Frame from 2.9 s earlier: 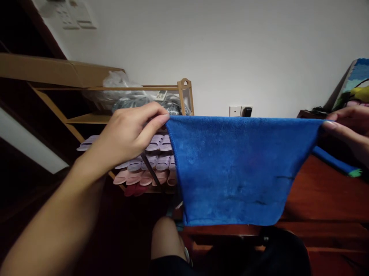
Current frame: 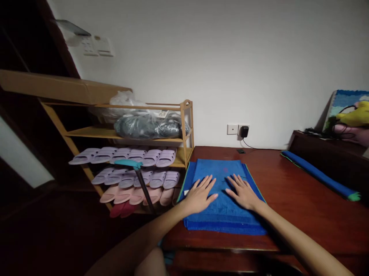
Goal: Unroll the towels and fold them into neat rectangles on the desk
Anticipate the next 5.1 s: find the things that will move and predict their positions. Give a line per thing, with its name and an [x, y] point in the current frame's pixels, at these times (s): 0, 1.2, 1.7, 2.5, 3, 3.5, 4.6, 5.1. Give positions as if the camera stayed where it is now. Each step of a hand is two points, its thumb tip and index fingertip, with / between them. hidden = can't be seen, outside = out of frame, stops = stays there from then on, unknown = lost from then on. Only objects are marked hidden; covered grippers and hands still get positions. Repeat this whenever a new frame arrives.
plain blue towel with dark stains: [221, 185] [220, 170] [220, 162] stops
stack of folded blue towels: [222, 225] [223, 197] [221, 183] [221, 180] stops
blue towel with green trim: [316, 173] [316, 173] [316, 173] [316, 173] [310, 176] [304, 179] [249, 210] [238, 214]
left hand: [217, 193]/[216, 178] [217, 193]/[216, 180] [219, 189]/[217, 177] [217, 184]/[217, 175] [216, 184]/[216, 176] unknown

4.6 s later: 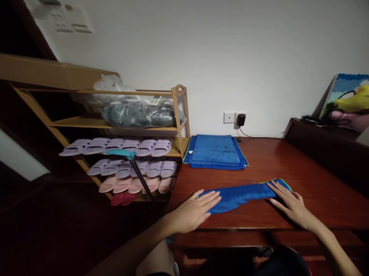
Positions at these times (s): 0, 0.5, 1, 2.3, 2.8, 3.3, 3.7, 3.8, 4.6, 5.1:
blue towel with green trim: [242, 194] [232, 198] [227, 202] [230, 202] [230, 202] [228, 202] [229, 204] [229, 203] [233, 196] [231, 191]
left hand: [210, 215]/[223, 200] [183, 201]/[197, 194] [183, 190]/[185, 186] [183, 193]/[184, 194] [180, 189]/[182, 192] [179, 214]/[185, 206] [173, 206]/[183, 200] [172, 207]/[181, 204] [187, 164]/[193, 163] [222, 144]/[224, 144]
right hand: [272, 201]/[268, 185] [277, 207]/[271, 197] [272, 197]/[271, 190] [280, 211]/[276, 210] [280, 211]/[277, 210] [282, 210]/[283, 212] [278, 218]/[283, 214] [276, 218]/[281, 212] [270, 227]/[274, 214] unknown

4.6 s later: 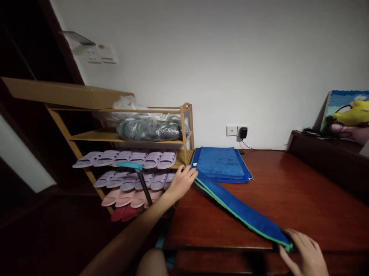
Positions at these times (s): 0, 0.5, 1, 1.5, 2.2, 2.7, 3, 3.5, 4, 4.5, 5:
blue towel with green trim: [239, 210] [237, 205] [235, 206] [235, 216] [246, 213] [246, 214] [242, 210] [238, 213] [229, 208] [230, 208] [224, 208]
left hand: [193, 176]/[199, 175] [226, 156]/[229, 156] [210, 163]/[216, 157] [214, 171]/[222, 170] [238, 205]/[241, 192] [242, 213]/[244, 207] [222, 205]/[226, 204] [239, 218]/[241, 204] [195, 216]/[203, 203] [226, 220]/[228, 202] [182, 219]/[192, 204]

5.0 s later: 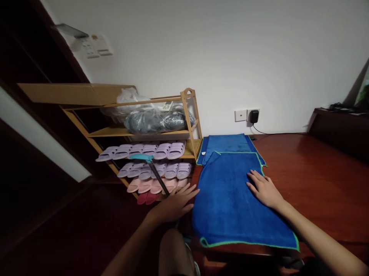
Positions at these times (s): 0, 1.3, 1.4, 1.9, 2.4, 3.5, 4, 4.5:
left hand: [192, 206]/[201, 192] [210, 154]/[213, 148] [212, 153]/[215, 151] [218, 172]/[224, 172] [203, 161]/[206, 158] [210, 140]/[210, 142] [213, 148]/[212, 146] [219, 164]/[220, 158]
right hand: [247, 183]/[247, 174] [248, 183]/[246, 174] [248, 183]/[247, 174] [252, 170]/[244, 161] [275, 167]/[266, 162] [269, 148]/[269, 150] [259, 152]/[260, 155] [258, 151]/[258, 151]

